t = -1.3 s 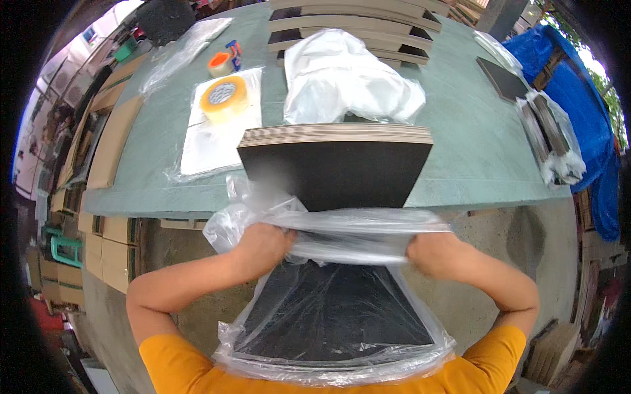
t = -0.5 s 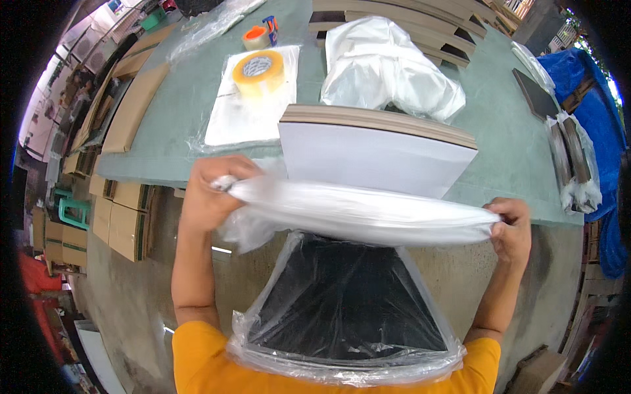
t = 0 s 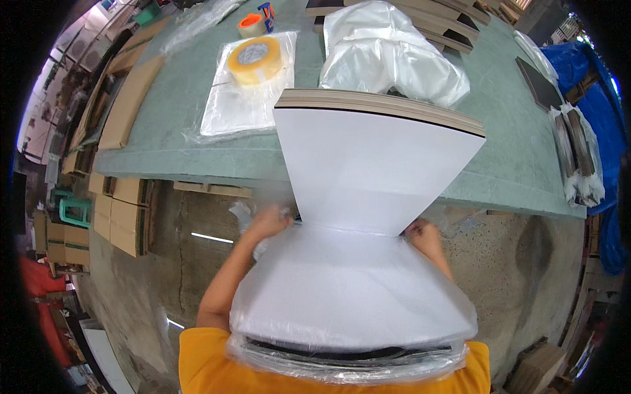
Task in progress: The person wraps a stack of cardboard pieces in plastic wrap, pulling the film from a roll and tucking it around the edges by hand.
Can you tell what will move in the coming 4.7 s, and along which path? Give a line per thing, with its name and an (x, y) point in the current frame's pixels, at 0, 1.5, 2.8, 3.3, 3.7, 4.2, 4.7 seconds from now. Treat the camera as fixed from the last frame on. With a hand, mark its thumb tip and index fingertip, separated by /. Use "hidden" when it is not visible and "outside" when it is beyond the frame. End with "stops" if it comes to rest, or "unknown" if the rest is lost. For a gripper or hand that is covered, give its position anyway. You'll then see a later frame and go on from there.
black and white cardboard sheet: (350, 286) (354, 303) stops
clear plastic bag: (350, 291) (353, 311) stops
clear plastic bag: hidden (371, 222) (394, 224) (405, 228) (376, 228) (342, 186) (403, 234)
clear plastic bag: (246, 222) hidden hidden hidden hidden hidden (242, 190)
left hand: (290, 224)/(284, 216) (381, 178)/(367, 186) (386, 206)/(378, 200) (398, 223)/(378, 220) (313, 165)/(302, 164) (349, 181)/(336, 164) (383, 239)/(386, 223)
right hand: (415, 230)/(410, 225) (422, 231)/(428, 236) (437, 241)/(432, 227) (452, 223)/(448, 233) (435, 213)/(428, 226) (427, 222)/(426, 226) (391, 274)/(379, 255)

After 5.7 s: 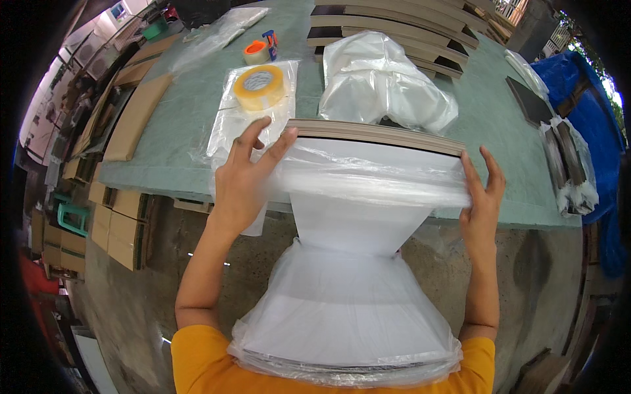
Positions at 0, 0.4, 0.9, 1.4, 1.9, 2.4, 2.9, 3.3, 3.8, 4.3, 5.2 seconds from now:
black and white cardboard sheet: (363, 195) (353, 247) (350, 312) stops
clear plastic bag: (365, 179) (353, 249) (350, 317) stops
clear plastic bag: (255, 203) (256, 203) (255, 239) (316, 263) (336, 237) (339, 234) (359, 219) (403, 229) (387, 271) (370, 229) (367, 189)
left hand: (260, 171)/(292, 130) (272, 235)/(279, 227) (266, 305)/(286, 302) (384, 225)/(393, 211) (329, 209)/(316, 153) (326, 210)/(319, 168) (300, 197)/(293, 202) (369, 264)/(373, 250) (345, 238)/(362, 233) (301, 250)/(303, 238) (260, 172)/(290, 138)
right hand: (479, 199)/(471, 158) (425, 245)/(422, 241) (445, 294)/(422, 290) (344, 262)/(337, 242) (404, 267)/(393, 216) (406, 215)/(399, 220) (451, 219)/(440, 229) (405, 254)/(408, 215) (409, 320)/(394, 315) (442, 247)/(440, 243) (479, 208)/(475, 176)

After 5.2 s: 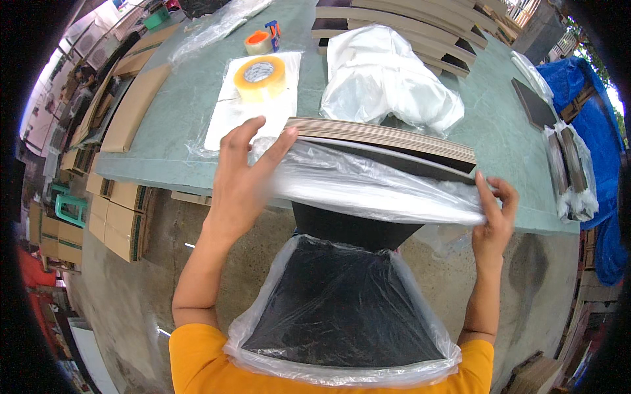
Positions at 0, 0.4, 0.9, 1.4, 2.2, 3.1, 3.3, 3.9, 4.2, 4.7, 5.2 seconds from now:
large yellowish tape roll: (260, 78) (260, 78) (260, 78) (260, 78) (254, 68) (381, 276) (384, 273) (393, 242) (424, 183) (389, 155) (322, 83)
black and white cardboard sheet: (367, 192) (372, 198) (353, 279) (346, 296) stops
clear plastic bag: (370, 187) (369, 220) (353, 281) (349, 302) (349, 296) stops
left hand: (258, 167)/(290, 133) (255, 212)/(272, 186) (292, 245)/(296, 238) (319, 322)/(340, 314) (245, 79)/(251, 87) (299, 273)/(334, 214) (301, 272)/(340, 217) (332, 278)/(340, 216) (342, 245)/(344, 156) (332, 215)/(315, 148) (265, 85)/(270, 71)
right hand: (482, 211)/(481, 178) (480, 222)/(480, 201) (398, 262)/(394, 259) (371, 336)/(343, 321) (401, 267)/(395, 259) (392, 298)/(397, 233) (405, 287)/(408, 224) (410, 291)/(411, 231) (441, 247)/(444, 188) (416, 224)/(422, 169) (456, 190)/(455, 163)

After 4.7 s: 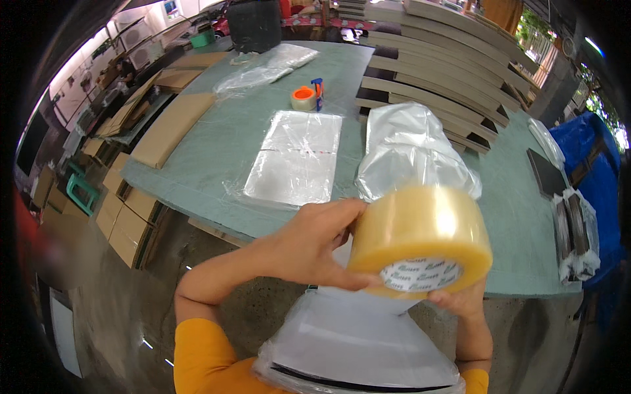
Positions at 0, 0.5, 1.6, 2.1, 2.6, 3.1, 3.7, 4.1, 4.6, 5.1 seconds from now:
large yellowish tape roll: (421, 243) (385, 180) (305, 140) stops
clear plastic bag: hidden hidden hidden hidden (433, 131) (326, 279) (361, 277) (372, 285) (384, 301) (364, 284)
left hand: (374, 285)/(367, 232) (335, 171)/(335, 153) (290, 145)/(288, 151) (443, 187)/(433, 158) (420, 102)/(418, 107) (340, 309)/(336, 303) (329, 244)/(336, 252) (379, 303)/(384, 303) (396, 327)/(400, 311) (361, 261)/(363, 249)
right hand: (431, 296)/(442, 252) (465, 271)/(468, 246) (431, 310)/(427, 317) (405, 342)/(403, 335) (380, 347)/(366, 320) (390, 313)/(392, 293) (380, 308)/(377, 293) (396, 298)/(388, 298) (424, 320)/(428, 306) (381, 337)/(374, 328)

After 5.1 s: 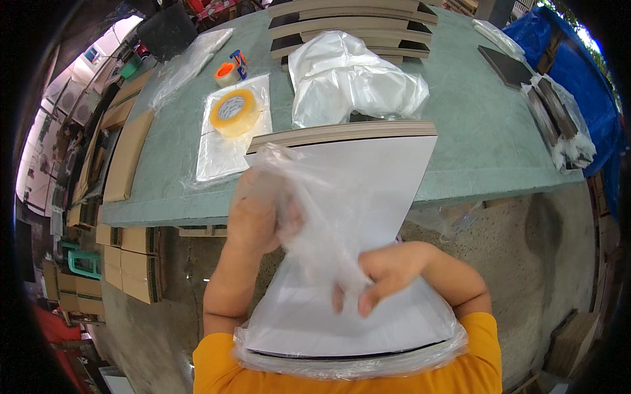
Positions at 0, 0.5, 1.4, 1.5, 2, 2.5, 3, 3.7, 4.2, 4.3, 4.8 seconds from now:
black and white cardboard sheet: (350, 185) (350, 185) (338, 196) (338, 229) (361, 298) (344, 301) stops
clear plastic bag: (315, 222) (360, 242) (337, 205) (333, 237) (357, 300) (343, 299) (344, 307) stops
clear plastic bag: hidden hidden hidden hidden hidden hidden hidden hidden (292, 17) (176, 113) (335, 217)
left hand: (299, 198)/(299, 185) (310, 273)/(298, 267) (248, 214)/(245, 181) (224, 253)/(244, 213) (290, 258)/(302, 250) (276, 346)/(287, 349) (371, 137)/(374, 127) (364, 64)/(360, 53) outside (272, 156)/(271, 144) (276, 191)/(302, 211)
right hand: (356, 274)/(351, 267) (420, 259)/(420, 248) (460, 201)/(457, 174) (471, 225)/(444, 191) (414, 247)/(404, 240) (422, 320)/(376, 316) (368, 254)/(363, 248) (383, 244)/(378, 236) (366, 268)/(363, 252) (368, 269)/(362, 253) (402, 209)/(376, 208)

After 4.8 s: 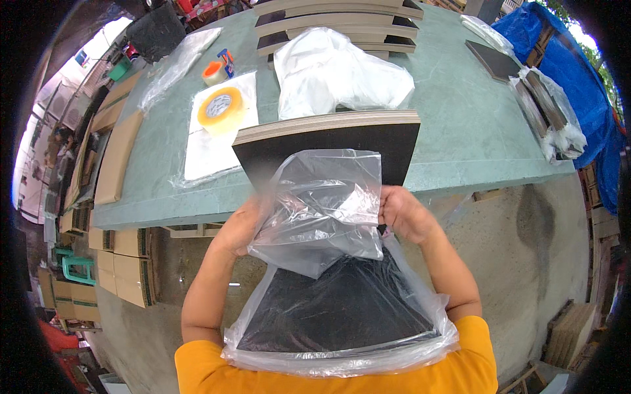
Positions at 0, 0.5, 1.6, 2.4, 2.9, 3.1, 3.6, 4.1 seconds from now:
black and white cardboard sheet: (327, 163) (327, 163) (327, 163) (327, 163) (322, 185) (320, 191) (330, 250) (337, 290)
clear plastic bag: (320, 209) (304, 210) (353, 226) (331, 237) (317, 175) (319, 182) (331, 250) (338, 296)
left hand: (262, 185)/(288, 205) (210, 170)/(227, 171) (333, 222)/(337, 227) (264, 261)/(262, 253) (222, 183)/(242, 142) (215, 200)/(228, 166) (232, 260)/(255, 230) (271, 248)/(271, 246)
right hand: (388, 198)/(361, 200) (373, 225)/(367, 227) (412, 192)/(379, 202) (400, 262)/(395, 248) (438, 156)/(417, 120) (456, 173)/(439, 148) (456, 224)/(430, 204) (410, 223)/(411, 218)

